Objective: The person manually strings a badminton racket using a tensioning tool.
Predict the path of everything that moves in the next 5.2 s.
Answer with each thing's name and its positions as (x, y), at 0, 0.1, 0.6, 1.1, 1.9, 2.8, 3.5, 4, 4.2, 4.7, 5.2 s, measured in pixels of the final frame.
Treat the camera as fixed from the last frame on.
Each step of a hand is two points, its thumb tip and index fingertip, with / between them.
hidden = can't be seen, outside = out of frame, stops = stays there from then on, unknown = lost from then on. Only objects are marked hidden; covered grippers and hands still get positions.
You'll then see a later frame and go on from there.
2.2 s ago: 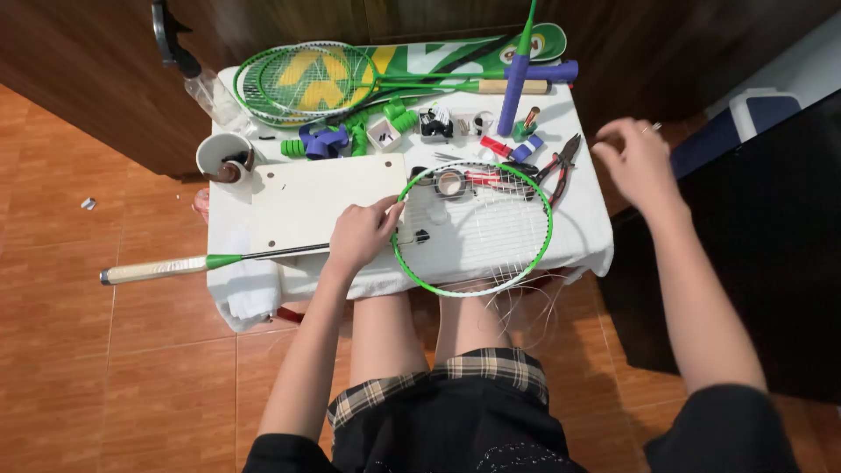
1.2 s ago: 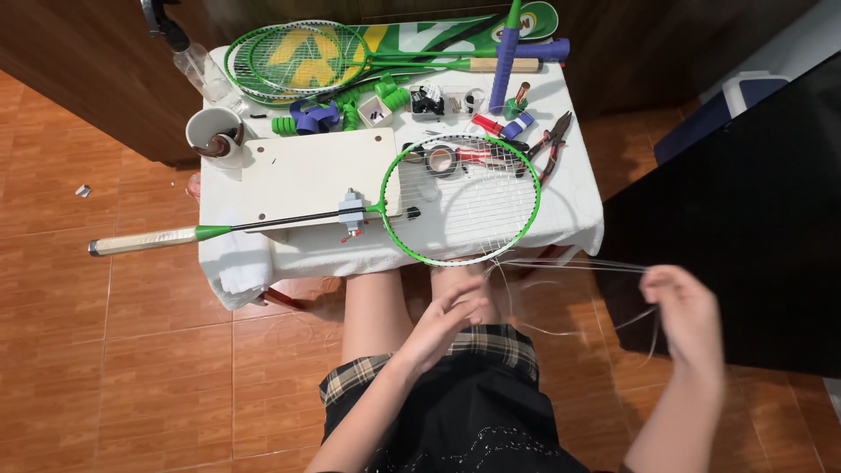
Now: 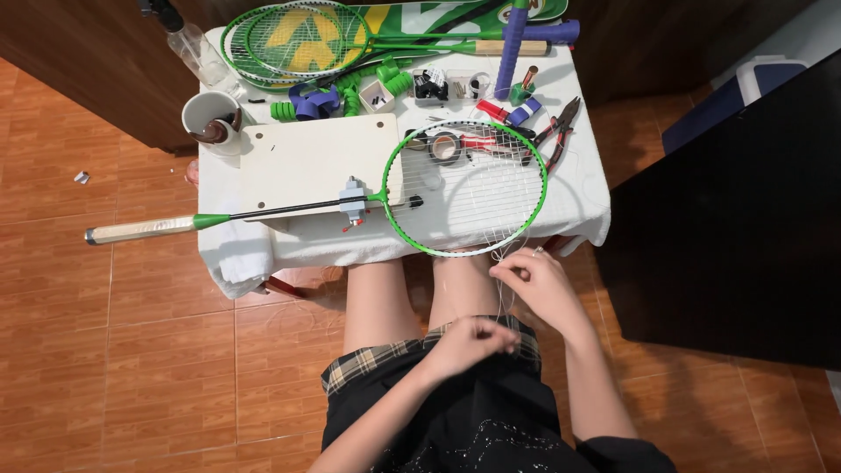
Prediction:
white racket string: (503, 292) (505, 289) (509, 291) (490, 304) (505, 270) (513, 272) (506, 278) (485, 268) (495, 268) (509, 267) (503, 261)
left hand: (502, 335)/(513, 338) (499, 347)/(507, 345) (502, 286)/(513, 285) (477, 375)/(482, 375) (219, 322)/(223, 320) (499, 280)/(501, 245) (439, 353)/(455, 357) (271, 370)/(275, 359) (269, 361)/(277, 352) (425, 278)/(433, 275) (488, 285)/(492, 283)
right hand: (498, 273)/(499, 265) (504, 276)/(505, 274) (524, 389)/(519, 380) (511, 275)/(511, 258) (562, 281)/(556, 285) (564, 276)/(555, 261) (584, 310)/(579, 312) (594, 283)/(577, 286) (637, 282)/(625, 288) (667, 328)/(653, 330) (536, 268)/(525, 260)

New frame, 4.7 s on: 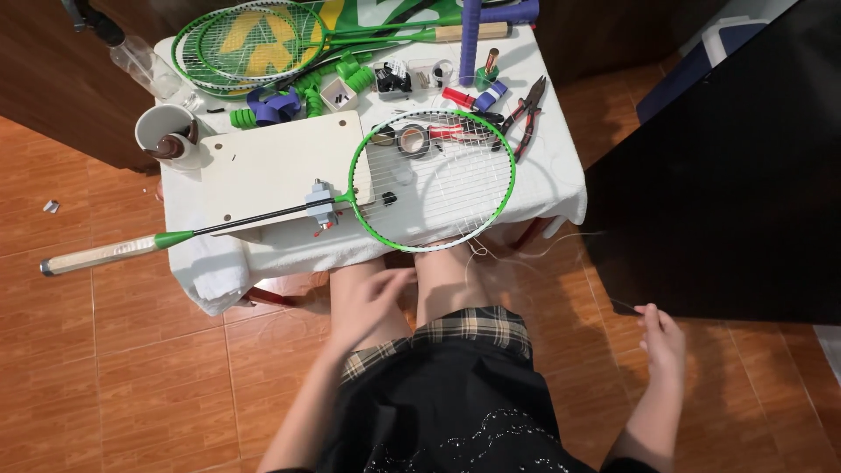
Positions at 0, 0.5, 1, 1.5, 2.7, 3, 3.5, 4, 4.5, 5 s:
white racket string: (493, 256) (479, 252) (476, 254) (461, 258) (461, 261) (457, 261) (477, 259) (482, 255) (488, 256) (498, 265)
green and white badminton racket with black shaft: (350, 197) (350, 197) (350, 197) (350, 197) (350, 197) (350, 197) (350, 197) (359, 209) stops
left hand: (402, 276)/(411, 272) (467, 277)/(471, 275) (477, 276)/(481, 270) (441, 305)/(439, 316) (411, 301)/(407, 312) (407, 317)/(396, 330) (411, 339)/(382, 278) (372, 150)/(361, 121) (365, 155)/(369, 149) (365, 152)/(366, 147)
right hand: (651, 304)/(638, 307) (513, 256)/(502, 249) (496, 250)/(495, 251) (495, 227)/(494, 229) (475, 246)/(474, 245) (474, 240)/(474, 240) (517, 235)/(516, 211) (467, 103)/(459, 95) (512, 69)/(516, 66) (655, 25)/(677, 9)

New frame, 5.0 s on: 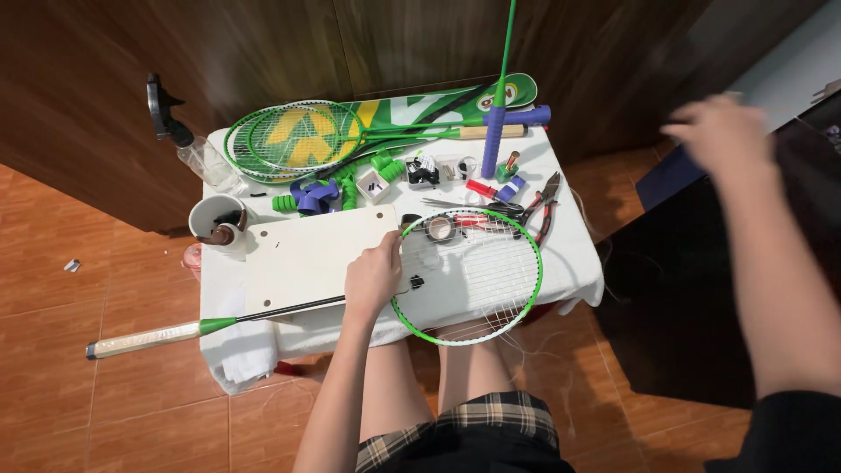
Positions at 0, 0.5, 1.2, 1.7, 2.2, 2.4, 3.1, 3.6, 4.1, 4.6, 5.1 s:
white racket string: (519, 344) (515, 347) (532, 339) (523, 340) (520, 330) (515, 344) (564, 160) (578, 178) (550, 187) (537, 159) (493, 197)
left hand: (399, 242)/(399, 235) (398, 242)/(397, 238) (402, 241)/(401, 235) (400, 240)/(398, 237) (401, 240)/(399, 237) (398, 241)/(398, 238) (399, 241)/(398, 236) (399, 241)/(397, 238) (397, 242)/(395, 238) (419, 221)/(414, 203) (472, 183)/(473, 176)
right hand: (665, 133)/(684, 119) (470, 199)/(472, 197) (641, 151)/(653, 138) (481, 190)/(482, 190) (751, 160)/(762, 166) (596, 147)/(603, 129) (596, 141)/(605, 141) (637, 145)/(646, 127) (469, 203)/(470, 201) (492, 170)/(496, 163) (520, 232)/(522, 219)

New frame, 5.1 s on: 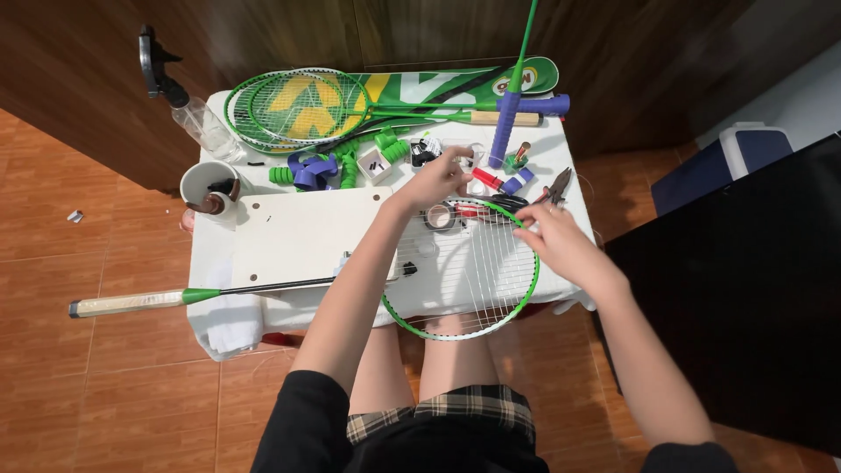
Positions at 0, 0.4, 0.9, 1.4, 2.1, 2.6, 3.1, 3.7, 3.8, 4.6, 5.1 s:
white racket string: (493, 191) (479, 187) (462, 196) (452, 199) (452, 202) (447, 201) (447, 201) (449, 202) (449, 201) (497, 231) (441, 207)
left hand: (472, 174)/(474, 166) (455, 153)/(470, 170) (422, 180)/(435, 184) (415, 189)/(426, 183) (415, 192)/(426, 187) (412, 198)/(425, 186) (412, 199)/(424, 187) (412, 198)/(424, 186) (412, 197)/(424, 185) (424, 187)/(423, 161) (389, 340)/(403, 327)
right hand: (517, 231)/(520, 218) (516, 220)/(512, 221) (514, 220)/(510, 226) (515, 253)/(492, 246) (502, 271)/(477, 271) (495, 257)/(470, 255) (490, 241)/(471, 239) (498, 239)/(474, 234) (502, 263)/(479, 268) (544, 274)/(522, 245) (451, 211)/(446, 208)

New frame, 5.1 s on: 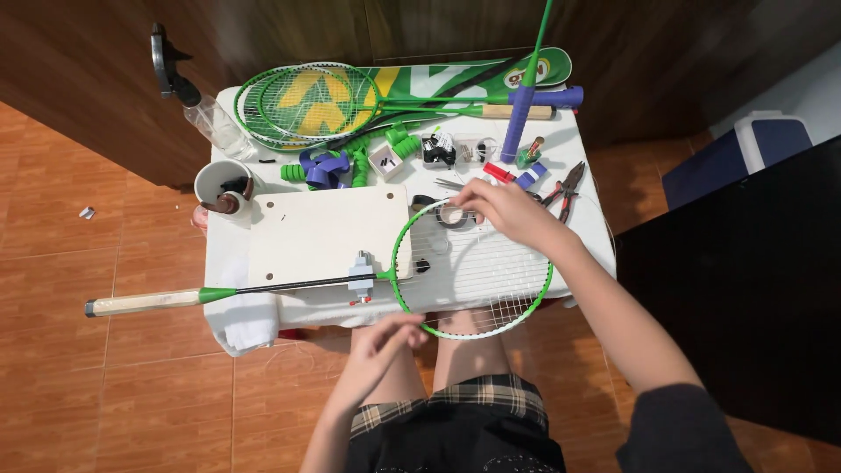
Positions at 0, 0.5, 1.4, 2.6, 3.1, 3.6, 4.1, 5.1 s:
white racket string: (460, 200) (467, 189) (467, 194) (466, 198) (457, 212) (455, 216) stops
left hand: (409, 334)/(422, 320) (430, 345)/(443, 347) (444, 217)/(472, 207) (439, 209)/(472, 206) (434, 211)/(471, 206) (434, 216)/(472, 209) (430, 227)/(464, 213) (431, 225)/(462, 219)
right hand: (471, 204)/(465, 200) (486, 184)/(474, 187) (472, 184)/(469, 189) (474, 188)/(476, 192) (469, 208)/(466, 198) (465, 215)/(462, 199) (463, 215)/(451, 198) (477, 217)/(464, 213)

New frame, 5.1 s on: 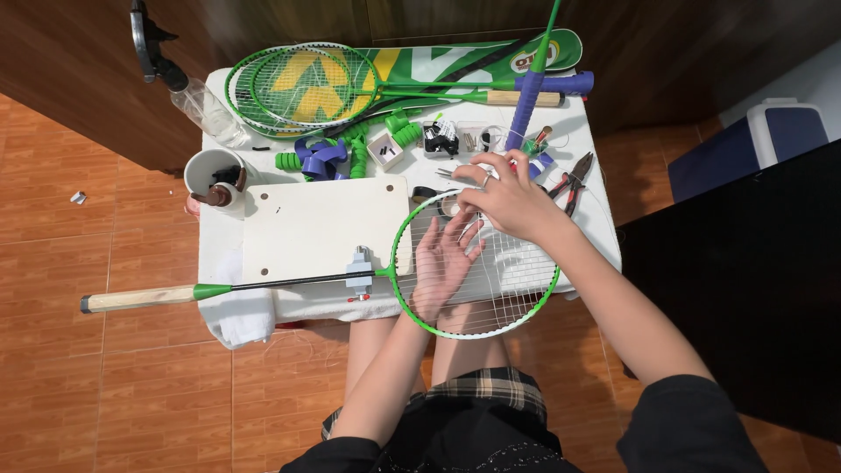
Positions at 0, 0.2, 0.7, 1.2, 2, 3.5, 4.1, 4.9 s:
white racket string: (463, 213) (463, 213) (467, 216) (466, 213) (484, 191) (455, 230) (461, 231) (453, 225)
left hand: (433, 218)/(465, 212) (431, 218)/(462, 214) (425, 224)/(465, 216) (424, 227)/(465, 213) (422, 218)/(464, 199) (408, 236)/(456, 227) (410, 241)/(463, 229) (409, 258)/(448, 232)
right hand: (481, 210)/(468, 206) (471, 211)/(470, 207) (471, 219)/(470, 215) (469, 219)/(465, 214) (503, 181)/(492, 169) (456, 236)/(456, 234) (464, 239)/(465, 235) (460, 241)/(450, 221)

